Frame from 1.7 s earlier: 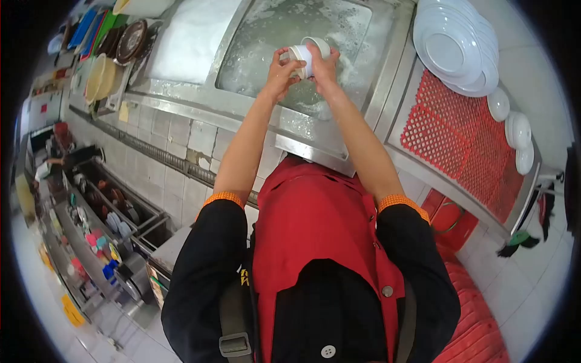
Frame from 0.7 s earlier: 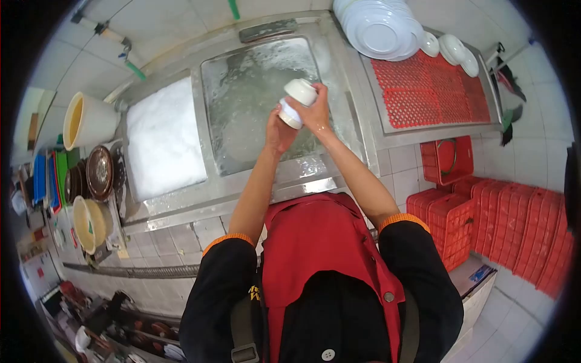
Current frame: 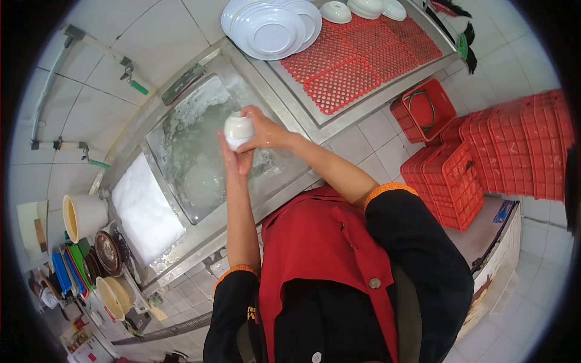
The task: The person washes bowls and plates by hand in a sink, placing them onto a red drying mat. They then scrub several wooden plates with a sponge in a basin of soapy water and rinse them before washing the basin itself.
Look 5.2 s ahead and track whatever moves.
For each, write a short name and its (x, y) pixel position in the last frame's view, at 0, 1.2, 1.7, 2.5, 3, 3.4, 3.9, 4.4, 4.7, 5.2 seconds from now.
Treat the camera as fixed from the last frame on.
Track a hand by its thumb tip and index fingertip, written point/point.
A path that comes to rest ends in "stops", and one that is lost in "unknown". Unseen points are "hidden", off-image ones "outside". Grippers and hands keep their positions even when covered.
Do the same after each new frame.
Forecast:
stack of small white bowls: (239, 131) (360, 85) (360, 85) (360, 85) (360, 85) (360, 85) (360, 85) (360, 85) hidden hidden
small white bowl: hidden hidden (220, 136) (388, 87) (373, 79) (373, 79) hidden hidden hidden hidden
small cream bowl: hidden hidden hidden hidden (206, 130) (274, 94) (381, 82) (358, 81) (364, 82) (360, 86)
small pale blue bowl: hidden hidden hidden hidden (191, 135) (207, 155) (273, 105) (390, 68) (383, 78) (380, 79)
left hand: (217, 131)/(237, 119) (241, 151)/(227, 144) (203, 131)/(227, 124) (218, 149)/(209, 144) (199, 133)/(203, 126) (211, 150)/(214, 144) (283, 98)/(284, 89) (360, 80)/(345, 67) (371, 97)/(372, 77) (228, 148)/(212, 144)
right hand: (241, 151)/(243, 113) (360, 124)/(389, 107) (221, 153)/(212, 123) (378, 85)/(392, 80) (205, 139)/(200, 104) (263, 112)/(276, 80) (375, 93)/(382, 70) (379, 74)/(387, 57) (376, 89)/(376, 70) (351, 87)/(365, 66)

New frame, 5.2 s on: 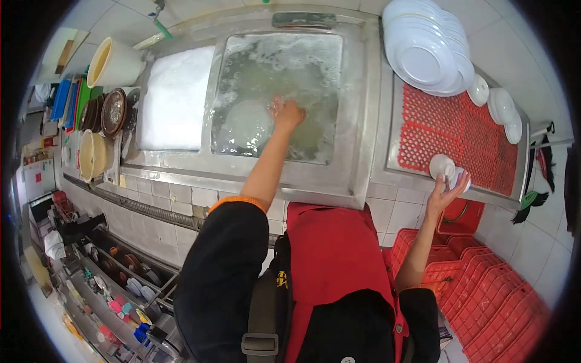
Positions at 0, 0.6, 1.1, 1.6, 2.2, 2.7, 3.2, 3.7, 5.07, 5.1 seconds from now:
small pale blue bowl: hidden (268, 107) (446, 154) (461, 176) stops
large white bowl: hidden hidden hidden hidden hidden (303, 100) (465, 109) (490, 188) (486, 186) (486, 186)
left hand: (299, 112)/(288, 95) (258, 88)/(277, 95) (290, 119)/(291, 103) (295, 129)/(294, 117) (301, 127)/(301, 121) (300, 119)/(285, 98) (313, 129)/(316, 115) (289, 140)/(286, 133) (299, 98)/(292, 96) (301, 98)/(294, 94)
right hand: (441, 173)/(465, 171) (275, 125)/(287, 92) (434, 151)/(462, 150) (454, 178)/(470, 168) (451, 165)/(476, 164) (299, 96)/(297, 95) (488, 140)/(482, 120) (494, 205)/(494, 196) (307, 105)/(304, 104) (309, 107)/(306, 105)

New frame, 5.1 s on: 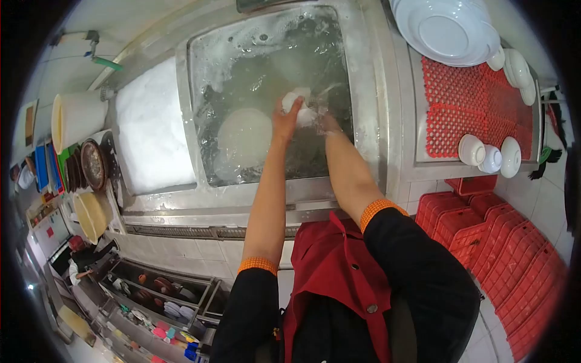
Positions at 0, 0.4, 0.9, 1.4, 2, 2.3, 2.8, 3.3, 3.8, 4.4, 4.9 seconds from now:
small white bowl: (299, 108) (294, 111) (266, 119) (422, 144) (454, 152) (448, 153) stops
small cream bowl: hidden hidden (391, 70) (467, 173) hidden hidden hidden hidden hidden hidden hidden
small pale blue dish: hidden hidden hidden hidden hidden hidden hidden (233, 161) (385, 138) (412, 151) (412, 151)
left hand: (300, 97)/(289, 91) (294, 98)/(277, 102) (249, 101)/(276, 97) (416, 124)/(428, 123) (434, 148)/(431, 137) (339, 132)/(329, 122) (241, 142)/(230, 151) (231, 143)/(253, 149) (298, 117)/(290, 109) (293, 97)/(281, 84) (335, 125)/(327, 113)
right hand: (310, 99)/(305, 96) (308, 89)/(314, 78) (375, 84)/(411, 74) (448, 178)/(472, 170) (456, 163)/(471, 149) (456, 161)/(469, 145) (451, 163)/(473, 151) (296, 163)/(296, 136) (380, 148)/(399, 137) (406, 176)/(425, 166) (401, 185)/(418, 173)

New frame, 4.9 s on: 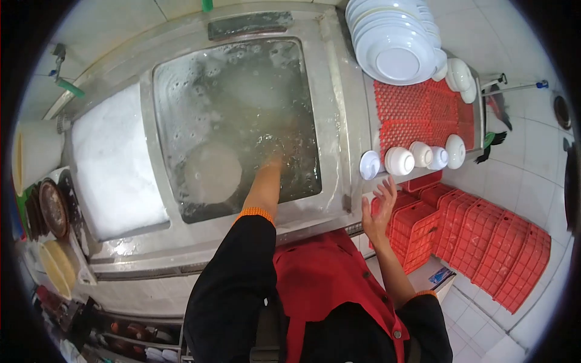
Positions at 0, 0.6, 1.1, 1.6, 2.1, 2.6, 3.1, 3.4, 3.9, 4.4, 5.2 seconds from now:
small white bowl: hidden hidden (305, 142) (276, 143) (409, 160) (401, 161) stops
small white bowl: hidden hidden hidden hidden hidden hidden (299, 125) (422, 143) (422, 154) stops
large white bowl: hidden hidden hidden hidden hidden hidden hidden hidden hidden (272, 143) (478, 140)
left hand: (291, 148)/(283, 138) (299, 127)/(294, 121) (305, 129)/(310, 132) (265, 130)/(274, 129) (276, 144)/(266, 135) (272, 171)/(268, 162) (308, 139)/(304, 129) (280, 138)/(271, 129) (271, 142)/(266, 133) (256, 151)/(260, 136) (231, 155)/(217, 146)
right hand: (367, 196)/(381, 184) (373, 194)/(386, 180) (369, 188)/(381, 174) (283, 178)/(297, 134) (404, 170)/(426, 155) (413, 171)/(433, 159) (320, 161)/(333, 122) (418, 156)/(443, 139) (420, 165)/(442, 149) (381, 181)/(383, 165) (486, 159)/(485, 142)

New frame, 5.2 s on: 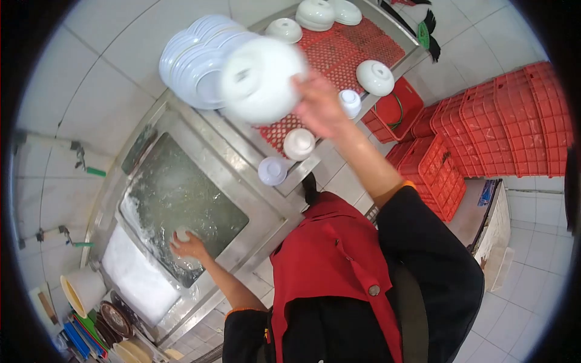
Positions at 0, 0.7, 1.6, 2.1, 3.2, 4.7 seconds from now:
large white bowl: (263, 80) (378, 63) (374, 76) stops
large white bowl: hidden hidden hidden (197, 242) (287, 55) (372, 72)
left hand: (185, 232)/(173, 232) (196, 235)/(189, 235) (187, 237)/(178, 242) (186, 255)/(188, 257) (191, 250)/(194, 252) (210, 240)/(200, 237)
right hand: (294, 79)/(286, 64) (393, 62)/(388, 64) (393, 70)/(400, 75) (201, 228)/(200, 214) (315, 55)/(311, 45) (374, 52)/(381, 49)

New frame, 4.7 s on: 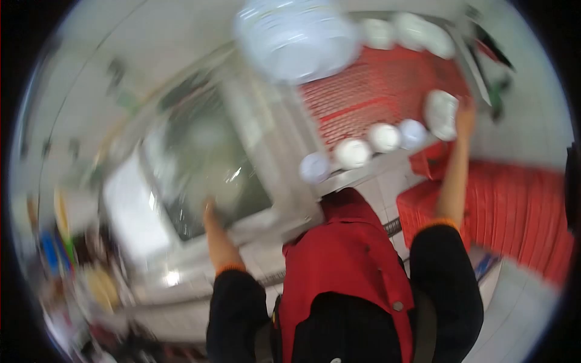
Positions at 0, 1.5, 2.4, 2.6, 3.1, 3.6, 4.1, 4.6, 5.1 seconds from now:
shallow white bowl: hidden (215, 189) (183, 177) (275, 73) (390, 22) (378, 24) (372, 26) (372, 31) (371, 35)
nested large white bowls: hidden (217, 206) (220, 188) (222, 190) (210, 196) (210, 202) (201, 198) (210, 181) (217, 177)
left hand: (222, 206)/(213, 199) (205, 205)/(196, 193) (208, 198)/(209, 195) (208, 200)/(207, 194) (212, 209)/(201, 207) (205, 218)/(207, 211) (201, 213)/(205, 204) (218, 193)/(219, 177) (228, 186)/(233, 165)
right hand: (454, 98)/(461, 98) (208, 173)/(201, 167) (199, 169)/(172, 178) (315, 89)/(280, 62) (398, 32)/(390, 14) (379, 32)/(374, 15) (370, 34)/(368, 15) (366, 41)/(367, 22) (371, 27)/(382, 31)

